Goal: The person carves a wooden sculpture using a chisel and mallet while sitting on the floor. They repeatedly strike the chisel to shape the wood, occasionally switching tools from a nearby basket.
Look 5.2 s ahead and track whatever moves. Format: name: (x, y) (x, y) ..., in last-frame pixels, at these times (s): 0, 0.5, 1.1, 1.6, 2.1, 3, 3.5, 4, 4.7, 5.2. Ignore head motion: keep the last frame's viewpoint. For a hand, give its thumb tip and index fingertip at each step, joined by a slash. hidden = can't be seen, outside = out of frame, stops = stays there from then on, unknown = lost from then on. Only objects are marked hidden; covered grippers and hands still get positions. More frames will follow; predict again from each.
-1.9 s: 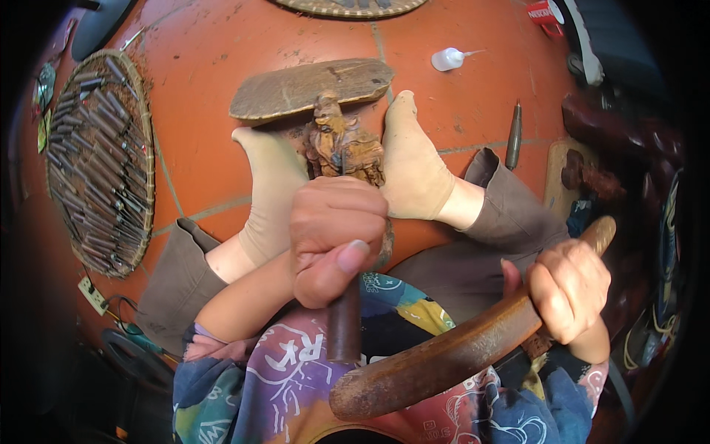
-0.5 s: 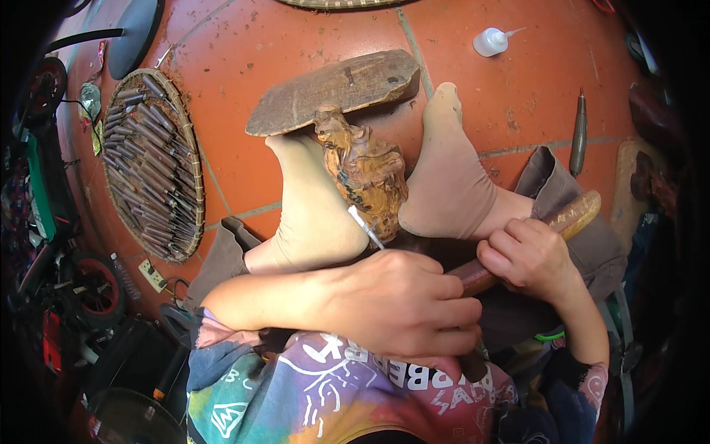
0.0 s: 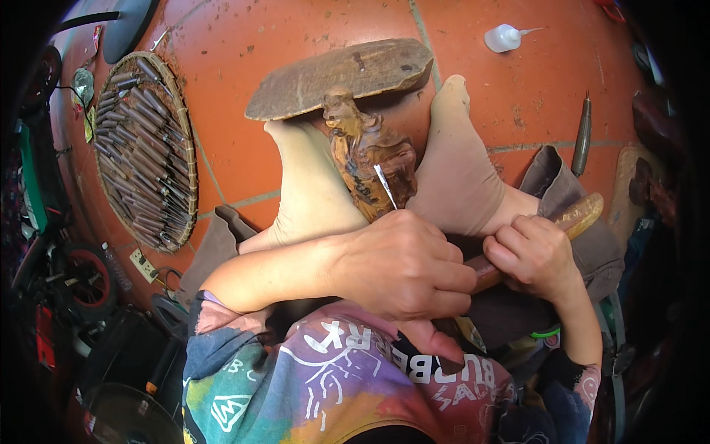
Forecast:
long wooden mallet: (499, 262) (501, 263) (545, 318) (558, 332) (557, 322) (624, 253) (644, 249) (507, 362) (489, 375) (503, 405)
narrow wooden-handled chisel: (422, 272) (419, 266) (426, 254) (435, 276) (433, 265) (501, 201) (511, 233) (391, 272) (366, 288) (366, 286)
left hand: (446, 351)/(429, 300) (448, 347)/(430, 295) (459, 331)/(428, 282) (464, 342)/(422, 281) (468, 336)/(423, 277) (562, 235)/(502, 204) (585, 291)/(517, 232) (421, 336)/(408, 302) (388, 325)/(380, 286) (394, 313)/(375, 278)
right hand: (500, 256)/(496, 248) (502, 260)/(499, 249) (559, 254)/(578, 274) (566, 258)/(586, 276) (560, 253)/(581, 267) (575, 199)/(596, 189) (580, 210)/(594, 190) (524, 298)/(539, 311) (512, 312)/(526, 327) (551, 319)/(554, 356)

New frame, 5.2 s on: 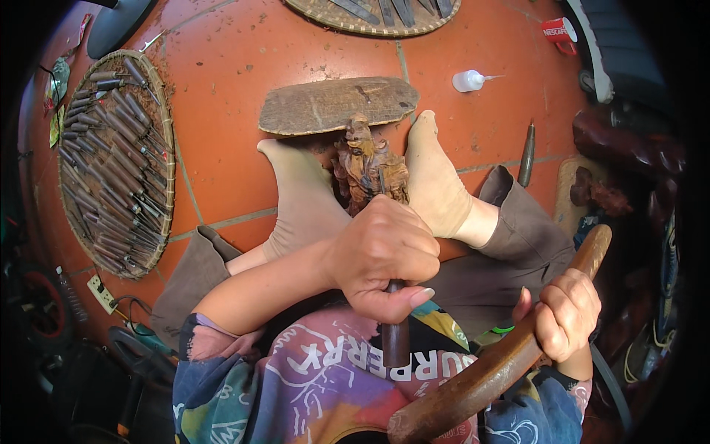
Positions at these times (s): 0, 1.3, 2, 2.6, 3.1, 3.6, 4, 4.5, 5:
long wooden mallet: (514, 353) (522, 326) (508, 326) (523, 323) (528, 307) (513, 308) (523, 309) (506, 298) (501, 253)
narrow wooden-handled chisel: (392, 277) (415, 279) (410, 272) (428, 272) (429, 257) (417, 272) (428, 262) (386, 288) (237, 252)
left hand: (419, 295)/(398, 270) (461, 316)/(425, 292) (444, 301)/(418, 276) (457, 281)/(430, 263) (461, 262)/(435, 252) (447, 288)/(425, 269) (461, 268)/(433, 254) (419, 301)/(400, 279) (215, 267)/(187, 215)
right hand: (529, 283)/(541, 303) (517, 260)/(538, 269) (509, 267)/(528, 278) (517, 266)/(538, 278) (528, 242)/(546, 255) (515, 250)/(534, 260) (521, 246)/(540, 256) (511, 307)/(527, 289) (485, 289)/(492, 271)

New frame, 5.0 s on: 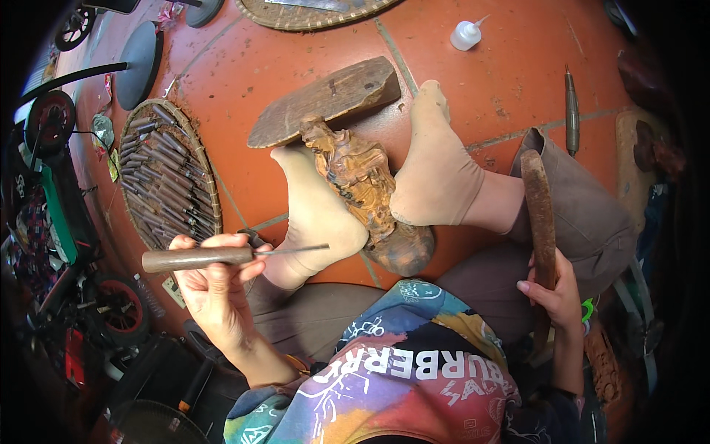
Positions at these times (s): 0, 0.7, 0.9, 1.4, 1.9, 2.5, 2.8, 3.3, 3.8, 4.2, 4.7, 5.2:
long wooden mallet: (543, 239) (540, 235) (539, 234) (538, 239) (546, 243) (555, 235) (554, 225) (556, 222) (544, 239) (559, 233) (575, 188) (577, 180)
narrow wooden-handled chisel: (227, 255) (279, 218) (334, 194) (303, 188) (209, 217) (185, 255) (181, 262) hidden hidden hidden hidden hidden
flat wooden-handled chisel: hidden hidden hidden hidden hidden hidden hidden hidden (189, 224) (181, 191) (449, 159) (442, 129)
left hand: (204, 267)/(190, 232) (340, 212)/(280, 181) (393, 187)/(296, 161) (369, 185)/(317, 145) (191, 197)/(220, 190) (163, 237)/(175, 233) (174, 251)/(181, 257) (183, 217)/(184, 215) (188, 212)/(182, 222) (201, 205)/(203, 185) (505, 132)/(486, 121) (475, 110)/(457, 85)
right hand: (520, 284)/(534, 260) (519, 282)/(531, 260) (519, 282)/(530, 259) (518, 290)/(530, 265) (521, 296)/(532, 270) (528, 285)/(536, 262) (532, 266)/(537, 245) (535, 260)/(541, 239) (521, 275)/(532, 254) (541, 288)/(541, 244) (567, 233)/(558, 196) (565, 226)/(559, 189)

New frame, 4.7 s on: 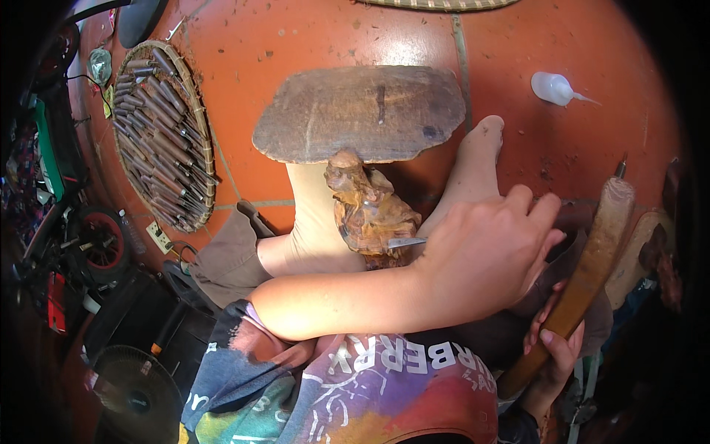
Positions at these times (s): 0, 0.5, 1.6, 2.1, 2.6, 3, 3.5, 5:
long wooden mallet: (577, 291) (582, 286) (598, 235) (600, 235) (615, 240) (615, 253) (638, 251) (541, 338)
flat wooden-handled chisel: (483, 235) (489, 198) (473, 183) (465, 179) (501, 246) (487, 191) (483, 194) (495, 279)
left hand: (548, 239)/(536, 215) (532, 198)/(527, 159) (521, 168)/(510, 131) (514, 161)/(507, 124) (555, 260)/(572, 203) (542, 190)/(538, 135) (541, 194)/(536, 133) (532, 334)/(533, 295)
right hand: (549, 332)/(559, 282) (551, 325)/(564, 279) (573, 274)/(592, 232) (574, 270)/(596, 219) (577, 288)/(600, 248) (571, 298)/(597, 260) (596, 297)/(630, 248) (515, 352)/(527, 322)

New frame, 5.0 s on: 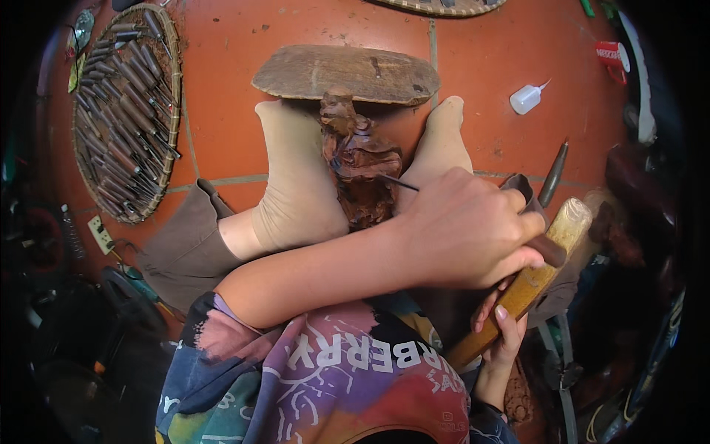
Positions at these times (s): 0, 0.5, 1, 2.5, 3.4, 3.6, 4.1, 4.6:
long wooden mallet: (524, 291) (516, 279) (535, 283) (524, 267) (526, 257) (533, 254) stops
flat wooden-handled chisel: (483, 220) (463, 188) (471, 187) (452, 175) (467, 162) (467, 158) (452, 188) (453, 176)
left hand: (529, 260)/(519, 227) (510, 212)/(487, 192) (522, 208)/(499, 189) (507, 187)/(484, 174) (521, 172)/(506, 150) (522, 164)/(507, 143) (516, 193)/(497, 173) (513, 186)/(487, 177)
right hand: (503, 307)/(504, 282) (486, 306)/(491, 282) (494, 304)/(508, 279) (489, 290)/(500, 271) (491, 290)/(502, 268) (498, 282)/(509, 260) (506, 275)/(513, 254) (500, 283)/(509, 262)

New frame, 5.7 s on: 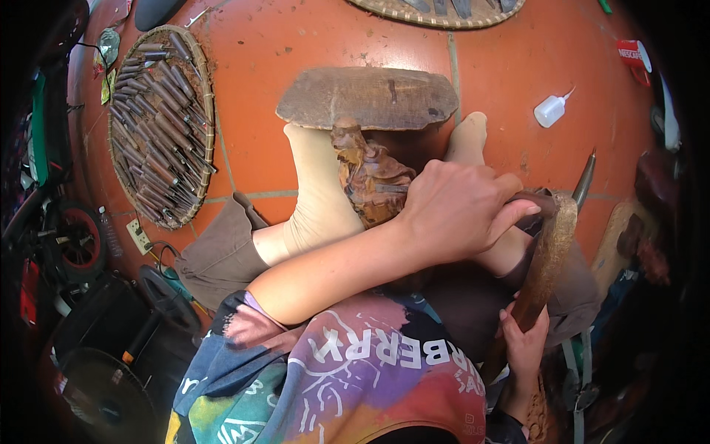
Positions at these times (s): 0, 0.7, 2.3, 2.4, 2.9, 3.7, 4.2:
long wooden mallet: (539, 283) (545, 288) (544, 297) (541, 296) (585, 186) (527, 153) (527, 153)
flat wooden-handled chisel: (472, 198) (472, 195) (484, 203) (481, 199) (437, 305) (366, 294) (225, 225)
small white glue bottle: (550, 110) (550, 110) (550, 110) (550, 110) (551, 105) (551, 100) (579, 101)
left hand: (527, 213)/(505, 195) (530, 206)/(509, 187) (528, 220)/(516, 196) (528, 221)/(518, 197) (464, 324)/(457, 299) (391, 307)/(381, 278) (213, 219)/(215, 206)
right hand: (506, 312)/(521, 291) (509, 311)/(526, 291) (510, 315)/(527, 297) (509, 316)/(526, 300) (572, 225)/(596, 198) (539, 81)/(542, 92) (567, 101)/(587, 103)

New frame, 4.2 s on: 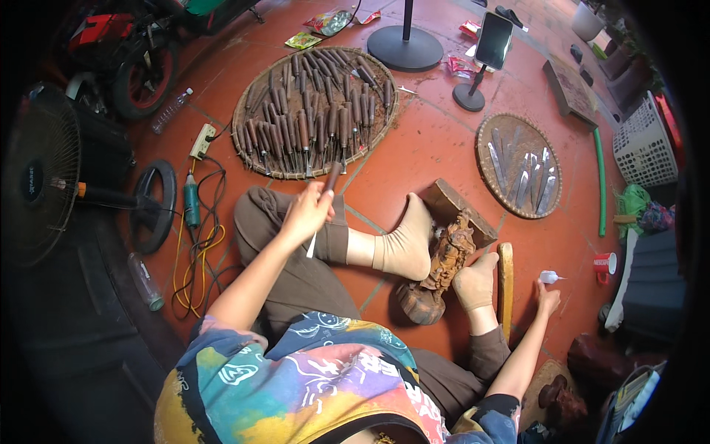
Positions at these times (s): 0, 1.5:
left hand: (329, 192)/(326, 188) (342, 139)/(332, 136)
right hand: (540, 282)/(553, 288) (490, 319)/(506, 309)

